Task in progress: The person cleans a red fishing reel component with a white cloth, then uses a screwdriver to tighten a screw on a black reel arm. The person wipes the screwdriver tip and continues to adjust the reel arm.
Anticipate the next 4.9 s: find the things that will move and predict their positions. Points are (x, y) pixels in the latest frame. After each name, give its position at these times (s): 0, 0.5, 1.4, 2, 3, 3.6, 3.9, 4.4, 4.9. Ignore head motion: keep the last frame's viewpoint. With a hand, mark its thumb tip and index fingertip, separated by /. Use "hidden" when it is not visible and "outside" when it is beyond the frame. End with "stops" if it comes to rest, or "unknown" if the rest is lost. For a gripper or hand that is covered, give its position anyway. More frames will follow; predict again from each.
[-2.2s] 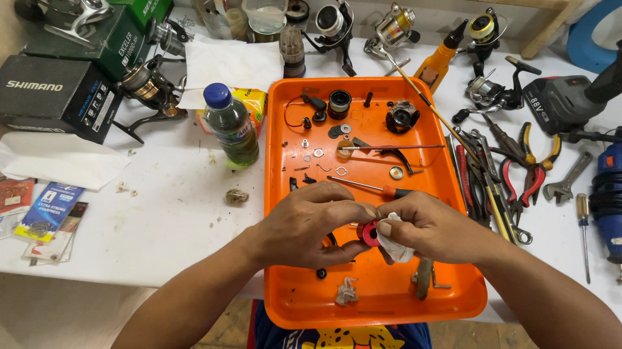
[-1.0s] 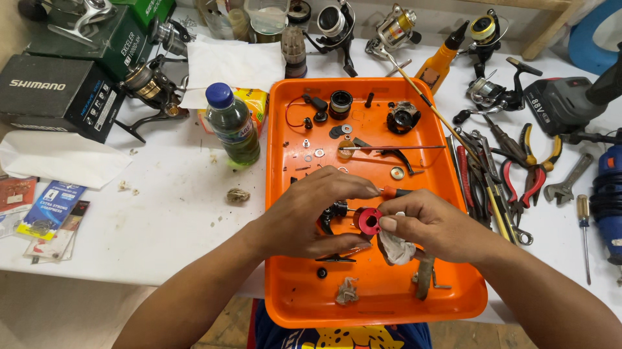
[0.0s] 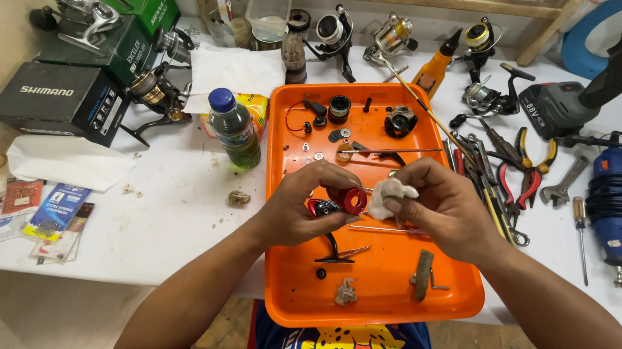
red reel component: (352, 200) (355, 204) (353, 204) (357, 210) (353, 193) (350, 201) (353, 190) (350, 201) (342, 180)
crumpled white cloth: (390, 196) (395, 176) (399, 180) (390, 192) (397, 188) (367, 211) (387, 200) (369, 209) (392, 240)
left hand: (356, 217)/(354, 185) (358, 222)/(359, 190) (361, 223)/(359, 189) (365, 229)/(363, 196) (356, 198)/(360, 182) (361, 210)/(360, 188) (358, 205)/(358, 176) (357, 216)/(358, 191) (347, 196)/(349, 158)
right hand: (392, 205)/(390, 187) (399, 181)/(402, 172) (410, 176)/(398, 165) (394, 200)/(381, 185) (402, 197)/(396, 180) (366, 216)/(355, 201) (389, 204)/(379, 196) (373, 210)/(359, 206) (396, 249)/(386, 244)

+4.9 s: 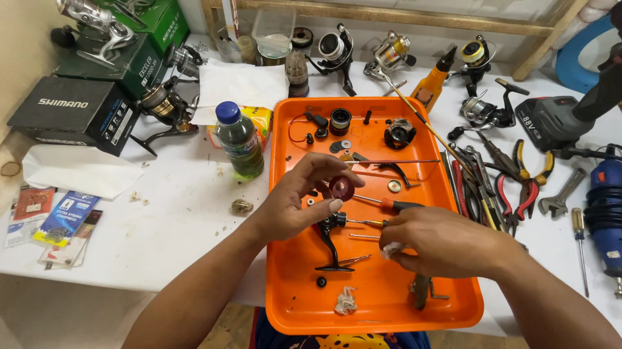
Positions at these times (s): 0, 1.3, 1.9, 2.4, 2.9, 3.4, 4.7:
red reel component: (341, 188) (378, 180) (406, 151) (398, 126) (371, 124) hidden (370, 134)
crumpled white cloth: (392, 249) (389, 277) stops
black reel body with arm: (329, 224) (331, 221) (332, 223) (324, 181) (312, 166) (312, 164) (330, 187)
left hand: (346, 204)/(348, 167) (342, 228)/(339, 202) (334, 232)/(335, 213) (338, 186)/(340, 164) (325, 169)/(324, 148) (325, 168)/(322, 145) (348, 199)/(349, 181)
right hand: (394, 256)/(385, 252) (377, 193)/(371, 173) (407, 166)/(402, 139) (402, 136)/(406, 115) (372, 134)/(367, 122) (373, 133)/(373, 114) (369, 210)/(364, 184)

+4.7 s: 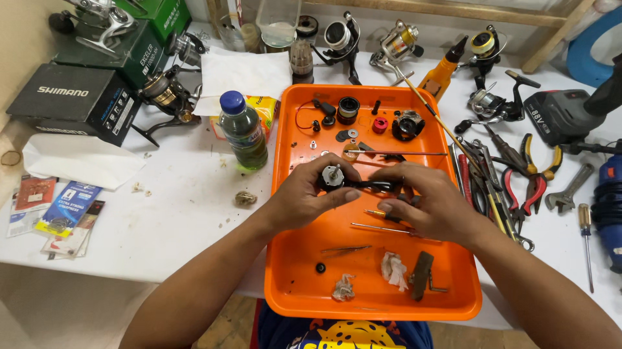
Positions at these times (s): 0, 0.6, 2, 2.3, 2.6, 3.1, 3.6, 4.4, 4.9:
small black and yellow screwdriver: (389, 216) (392, 213) (403, 197) (403, 201) (399, 201) (390, 202) (386, 201) (402, 205) (402, 206)
left hand: (356, 191)/(356, 173) (359, 194)/(353, 174) (364, 208)/(366, 184) (363, 209)/(367, 187) (357, 200)/(363, 186) (355, 197)/(359, 186) (354, 198)/(357, 186) (364, 213)/(368, 190) (358, 206)/(365, 191)
right hand: (377, 203)/(372, 176) (398, 223)/(402, 212) (397, 203)/(398, 188) (399, 212)/(397, 188) (395, 213)/(392, 198) (391, 213)/(390, 200) (389, 213)/(386, 199) (399, 216)/(393, 196) (401, 214)/(393, 200)

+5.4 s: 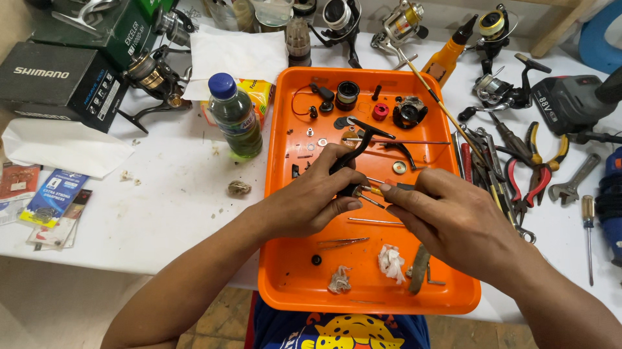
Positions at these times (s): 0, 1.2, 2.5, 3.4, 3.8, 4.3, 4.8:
black reel body with arm: (341, 169) (335, 163) (335, 164) (335, 162) (335, 164) (335, 162) (332, 159)
left hand: (358, 201)/(365, 186) (354, 192)/(362, 170) (357, 193)/(365, 176) (353, 191)/(361, 176) (355, 193)/(361, 176) (353, 190)/(360, 174) (352, 187)/(358, 172)
right hand: (397, 209)/(384, 191) (405, 189)/(396, 175) (410, 187)/(394, 179) (406, 203)/(396, 174) (403, 193)/(389, 182) (417, 186)/(406, 160) (413, 186)/(395, 176)

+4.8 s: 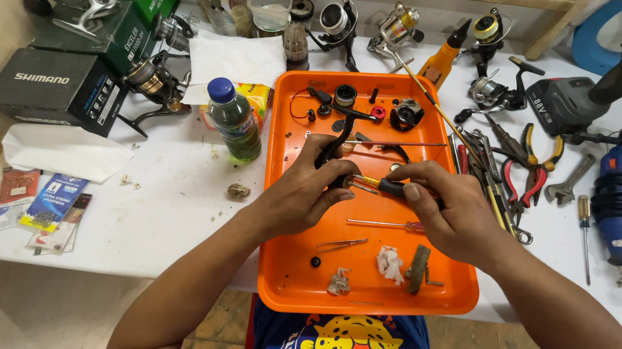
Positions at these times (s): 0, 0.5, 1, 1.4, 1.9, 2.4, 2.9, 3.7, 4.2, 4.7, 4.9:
black reel body with arm: (329, 161) (327, 162) (329, 162) (331, 162) (333, 166) (334, 165) (333, 164) (347, 166) (343, 167) (350, 175) (349, 174)
small black and yellow screwdriver: (393, 187) (396, 188) (397, 188) (398, 184) (399, 191) (399, 189) (399, 186) (408, 195) (412, 193) (408, 203) (407, 202)
left hand: (349, 188)/(355, 174) (349, 189)/(353, 174) (351, 192)/(354, 176) (350, 192)/(356, 173) (353, 198)/(357, 179) (354, 196)/(359, 178) (354, 195)/(359, 177) (365, 199)/(370, 180) (359, 200)/(367, 182) (350, 210)/(370, 197) (350, 213)/(373, 197)
right hand: (410, 187)/(392, 178) (398, 198)/(384, 180) (402, 197)/(389, 183) (414, 185)/(409, 161) (403, 193)/(390, 179) (412, 192)/(397, 167) (407, 194)/(381, 185) (407, 198)/(390, 185) (405, 200)/(402, 187) (406, 204)/(396, 195) (408, 202)/(397, 196)

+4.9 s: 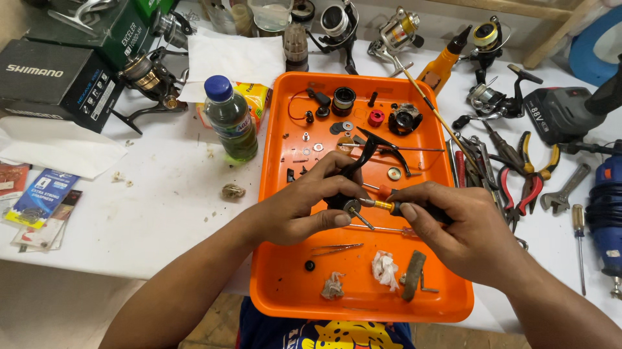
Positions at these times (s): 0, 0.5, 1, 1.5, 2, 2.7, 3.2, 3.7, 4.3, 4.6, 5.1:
black reel body with arm: (347, 178) (340, 178) (341, 176) (339, 174) (338, 173) (339, 173) (334, 173) (334, 172) (336, 174) (340, 176) (335, 173)
small black and yellow screwdriver: (404, 208) (400, 206) (400, 206) (401, 202) (401, 201) (401, 201) (396, 200) (390, 199) (399, 202) (401, 210) (396, 200)
left hand: (347, 218)/(370, 202) (351, 214)/(367, 197) (354, 213)/(367, 196) (355, 212)/(365, 190) (353, 211)/(363, 190) (354, 210)/(364, 189) (352, 203)/(359, 184) (353, 203)/(358, 185) (354, 205)/(359, 187) (356, 210)/(363, 193) (352, 203)/(360, 184)
right hand: (406, 208)/(394, 202) (400, 205)/(391, 201) (398, 212)/(396, 203) (399, 208)/(400, 201) (399, 208)/(402, 199) (399, 206)/(401, 201) (392, 207)/(391, 204) (392, 206)/(380, 187) (392, 211)/(387, 197) (396, 215)/(383, 196) (408, 190)/(395, 196)

